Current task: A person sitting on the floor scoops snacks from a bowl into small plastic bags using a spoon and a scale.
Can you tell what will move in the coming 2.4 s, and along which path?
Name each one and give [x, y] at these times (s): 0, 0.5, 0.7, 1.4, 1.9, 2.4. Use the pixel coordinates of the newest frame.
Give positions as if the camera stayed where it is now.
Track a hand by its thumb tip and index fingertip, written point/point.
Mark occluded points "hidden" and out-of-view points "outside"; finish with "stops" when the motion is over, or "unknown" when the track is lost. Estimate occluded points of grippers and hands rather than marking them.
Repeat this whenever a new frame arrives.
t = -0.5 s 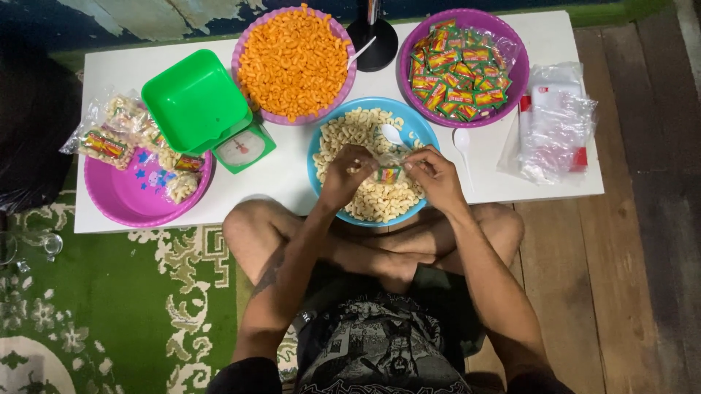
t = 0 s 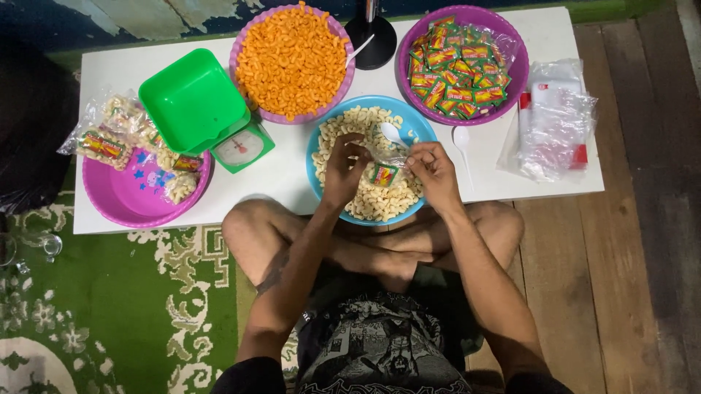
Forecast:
left hand: [366, 152]/[362, 138] [368, 157]/[380, 151] [373, 158]/[382, 155] [368, 162]/[375, 161] [376, 174]/[368, 168] [374, 171]/[366, 164]
right hand: [410, 160]/[410, 150] [404, 167]/[404, 154] [398, 173]/[395, 164] [396, 174]/[397, 170] [397, 174]/[406, 165] [403, 173]/[410, 173]

